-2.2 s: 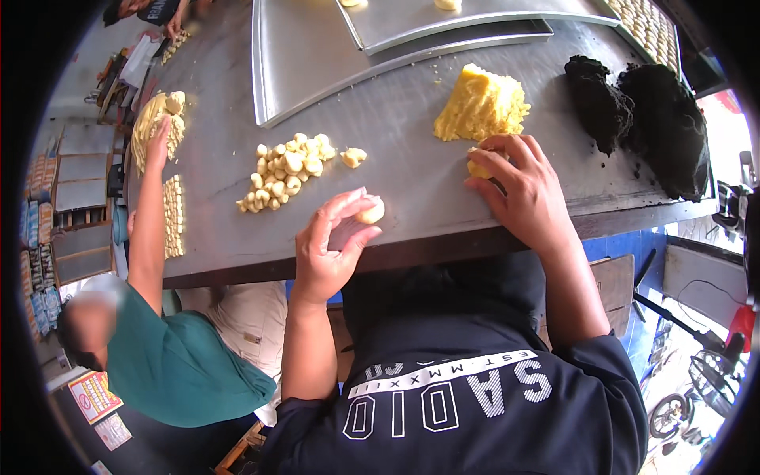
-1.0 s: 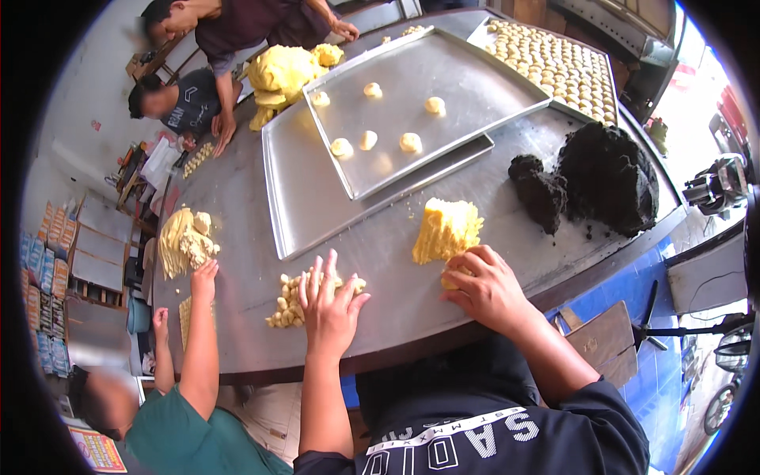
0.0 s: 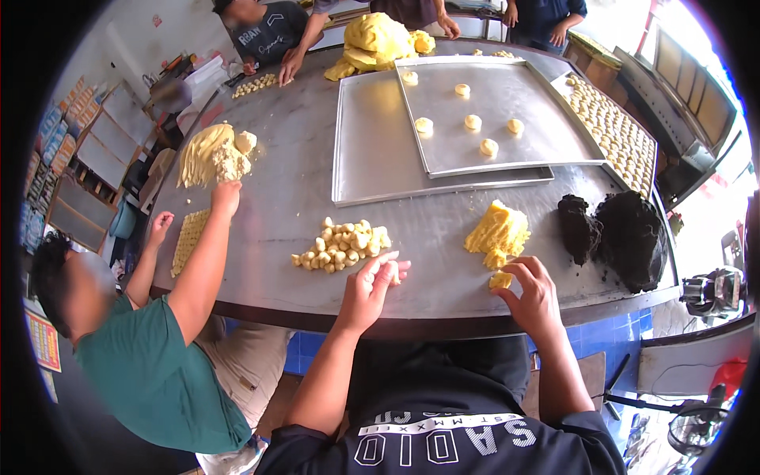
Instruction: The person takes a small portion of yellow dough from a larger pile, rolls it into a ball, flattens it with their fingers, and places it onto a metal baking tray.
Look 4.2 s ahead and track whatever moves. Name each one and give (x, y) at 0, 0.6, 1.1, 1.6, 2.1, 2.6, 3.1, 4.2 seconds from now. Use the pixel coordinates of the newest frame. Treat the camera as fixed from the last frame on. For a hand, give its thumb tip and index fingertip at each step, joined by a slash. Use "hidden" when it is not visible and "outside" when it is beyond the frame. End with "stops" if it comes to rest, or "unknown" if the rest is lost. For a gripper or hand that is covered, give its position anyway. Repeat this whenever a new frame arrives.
small pale dough piece: (394, 279) (416, 294) (409, 279) (403, 284) (401, 286) (400, 288) (414, 294) (434, 276)
small lump of yellow filling: (501, 280) (498, 272) (500, 278) (496, 275) (492, 274) (489, 273) (491, 272) (446, 277)
left hand: (399, 271)/(398, 257) (418, 299)/(421, 286) (412, 275)/(413, 270) (416, 291)/(416, 274) (412, 297)/(412, 283) (409, 305)/(408, 291) (452, 235)/(437, 245) (423, 283)/(417, 259)
right hand: (499, 289)/(504, 276) (500, 281)/(497, 276) (495, 288)/(504, 272) (493, 287)/(499, 271) (488, 286)/(491, 278) (489, 284)/(491, 276) (495, 282)/(499, 272) (452, 292)/(453, 281)

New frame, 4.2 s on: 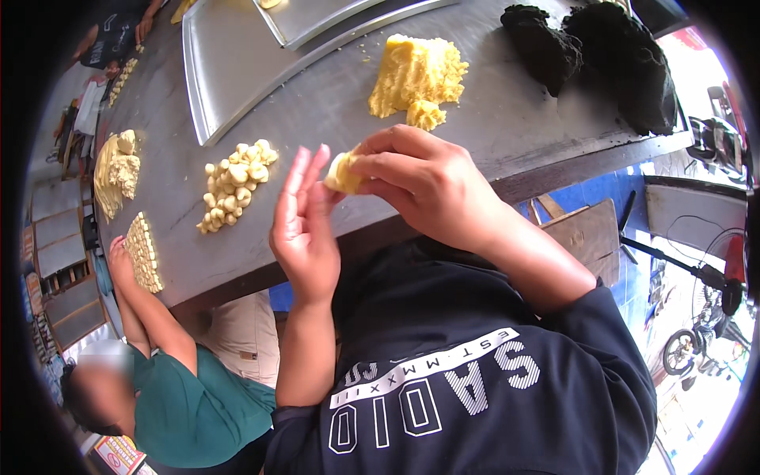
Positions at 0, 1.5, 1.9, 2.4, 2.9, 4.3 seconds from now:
small pale dough piece: (341, 173) (336, 199) (344, 199) (366, 231) (332, 215) (339, 207)
left hand: (334, 187)/(318, 156) (322, 177)/(346, 190) (384, 214)/(355, 198) (408, 235)/(370, 217) (382, 215)/(352, 214) (343, 209)/(334, 165)
right hand: (367, 190)/(363, 174) (434, 149)/(434, 142) (435, 152)/(426, 144) (368, 215)/(364, 183) (428, 141)/(422, 136) (429, 154)/(419, 146)

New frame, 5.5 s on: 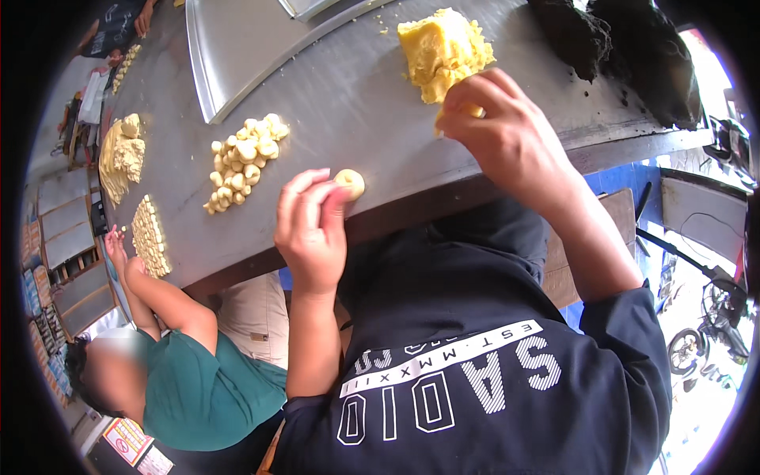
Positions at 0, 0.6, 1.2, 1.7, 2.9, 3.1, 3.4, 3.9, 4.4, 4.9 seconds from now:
small pale dough piece: (349, 184) (356, 184) (249, 32) hidden hidden hidden hidden hidden hidden hidden
small pale dough piece: hidden hidden hidden (270, 178) (322, 185) (331, 187) (333, 187) (348, 140) (362, 193) (371, 200)
small lump of yellow filling: (451, 119) (439, 126) (441, 121) (457, 122) (450, 104) (444, 119) (434, 143) (357, 143) hidden hidden
left hand: (344, 183)/(333, 181) (357, 138)/(341, 142) (229, 154)/(233, 138) (279, 180)/(267, 164) (409, 134)/(387, 139) (300, 100)/(323, 113) (317, 188)/(309, 182) (321, 153)/(308, 119) (412, 218)/(376, 174) (411, 194)/(378, 169)
right hand: (462, 140)/(445, 131) (450, 132)/(437, 117) (442, 135)/(436, 118) (466, 140)/(455, 120) (447, 127)/(450, 113) (445, 138)/(449, 122) (451, 155)/(436, 134) (380, 167)/(369, 150) (387, 202)/(360, 176) (371, 181)/(347, 145)

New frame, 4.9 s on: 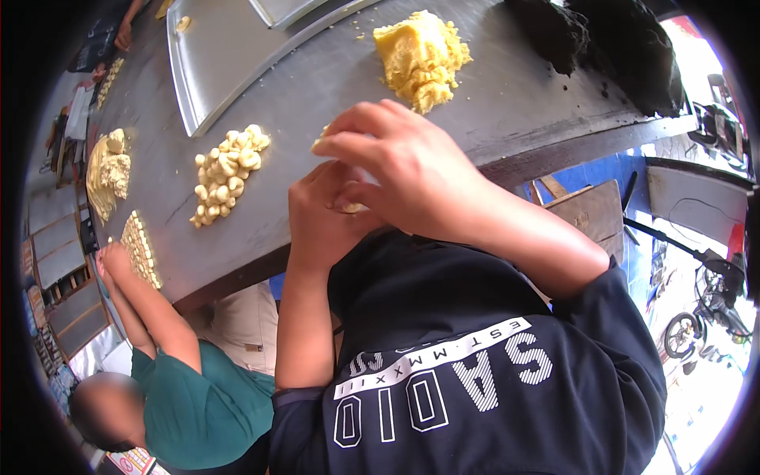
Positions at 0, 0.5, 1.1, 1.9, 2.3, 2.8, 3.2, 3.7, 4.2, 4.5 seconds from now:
small pale dough piece: (353, 207) (354, 211) (350, 197) (347, 182) (345, 190) (336, 189) (339, 190) hidden hidden hidden
small pale dough piece: hidden hidden hidden hidden hidden hidden hidden hidden (302, 178) (319, 177)
small lump of yellow filling: hidden hidden hidden hidden (417, 119) (433, 116) (427, 119) (421, 121) (442, 115) (453, 114)
left hand: (393, 199)/(360, 175) (389, 197)/(362, 186) (331, 181)/(339, 206) (344, 188)/(341, 141) (344, 193)/(332, 155) (328, 199)/(323, 179) (340, 149)/(325, 157) (255, 159)/(211, 121) (306, 188)/(294, 172) (324, 187)/(314, 175)
right hand: (353, 188)/(327, 153) (362, 189)/(334, 162) (427, 109)/(430, 108) (436, 118)/(412, 105) (437, 133)/(412, 121) (443, 134)/(430, 124) (438, 127)/(425, 121) (430, 134)/(419, 113) (446, 131)/(442, 106) (466, 136)/(459, 118)

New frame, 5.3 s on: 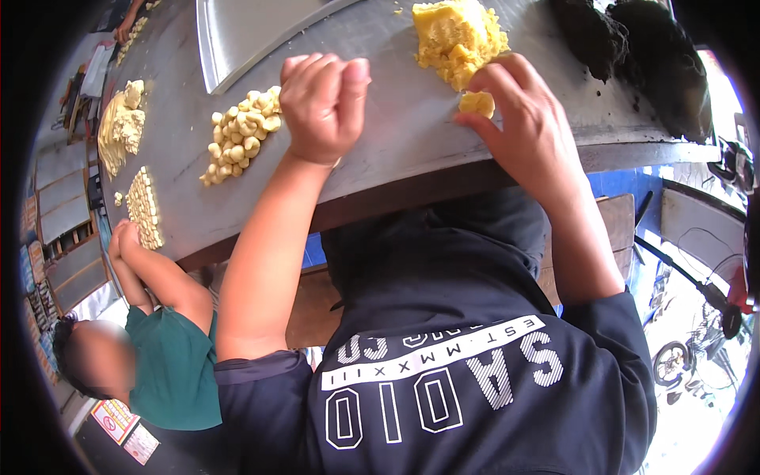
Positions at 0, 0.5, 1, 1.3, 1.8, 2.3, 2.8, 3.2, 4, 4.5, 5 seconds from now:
small pale dough piece: (334, 162) (326, 156) (339, 150) (348, 133) (375, 173) (370, 157) (355, 148) (370, 176) (362, 159) (358, 149) (358, 166)
small lump of yellow filling: (476, 106) (446, 121) (414, 139) (362, 135) hidden hidden hidden hidden hidden hidden hidden
left hand: (380, 76)/(364, 93) (284, 117)/(289, 112) (317, 148)/(309, 131) (344, 137)/(331, 110) (423, 205)/(392, 156) (395, 164)/(380, 149) (381, 145)/(370, 139) (423, 201)/(383, 169) (353, 145)/(358, 173) (360, 153)/(355, 118) (361, 164)/(359, 120)
right hand: (468, 110)/(480, 93) (463, 118)/(469, 103) (422, 158)/(412, 131) (383, 159)/(369, 141) (396, 171)/(374, 130) (481, 105)/(469, 93) (456, 111)/(450, 99) (384, 167)/(378, 112) (459, 82)/(459, 77) (454, 115)/(446, 104) (462, 104)/(441, 84)

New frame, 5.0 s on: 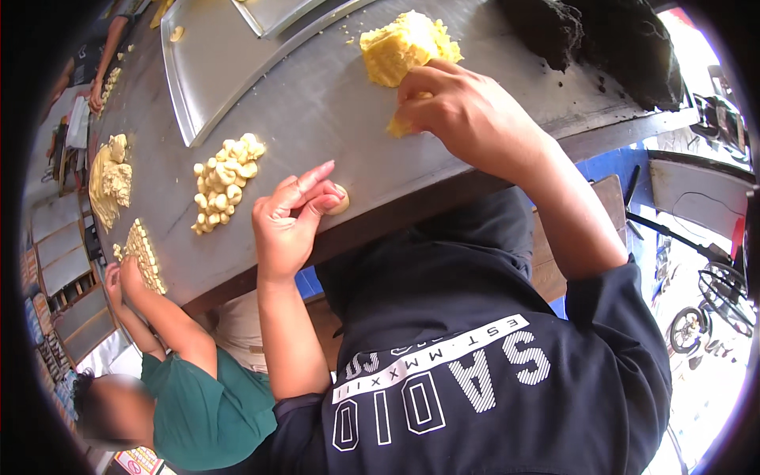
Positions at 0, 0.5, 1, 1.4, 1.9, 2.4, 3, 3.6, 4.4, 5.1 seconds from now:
small pale dough piece: hidden hidden hidden hidden hidden (326, 187) (323, 181) (330, 170) (342, 155) (354, 217)
small lump of yellow filling: (403, 123) (434, 118) (423, 108) (432, 123) (429, 120) (426, 117) (421, 119) (394, 133) (351, 157) hidden
left hand: (339, 198)/(330, 156) (335, 212)/(315, 180) (333, 177)/(323, 180) (332, 202)/(315, 192) (235, 148)/(226, 144) (324, 192)/(321, 176) (340, 169)/(319, 171) (353, 90)/(348, 99) (304, 170)/(294, 138) (399, 232)/(363, 191)
right hand: (424, 124)/(401, 108) (445, 137)/(432, 120) (443, 132)/(426, 120) (443, 139)/(426, 133) (423, 142)/(420, 139) (443, 130)/(426, 111) (427, 137)/(425, 112) (413, 133)/(415, 116) (374, 179)/(362, 167) (355, 199)/(325, 164)

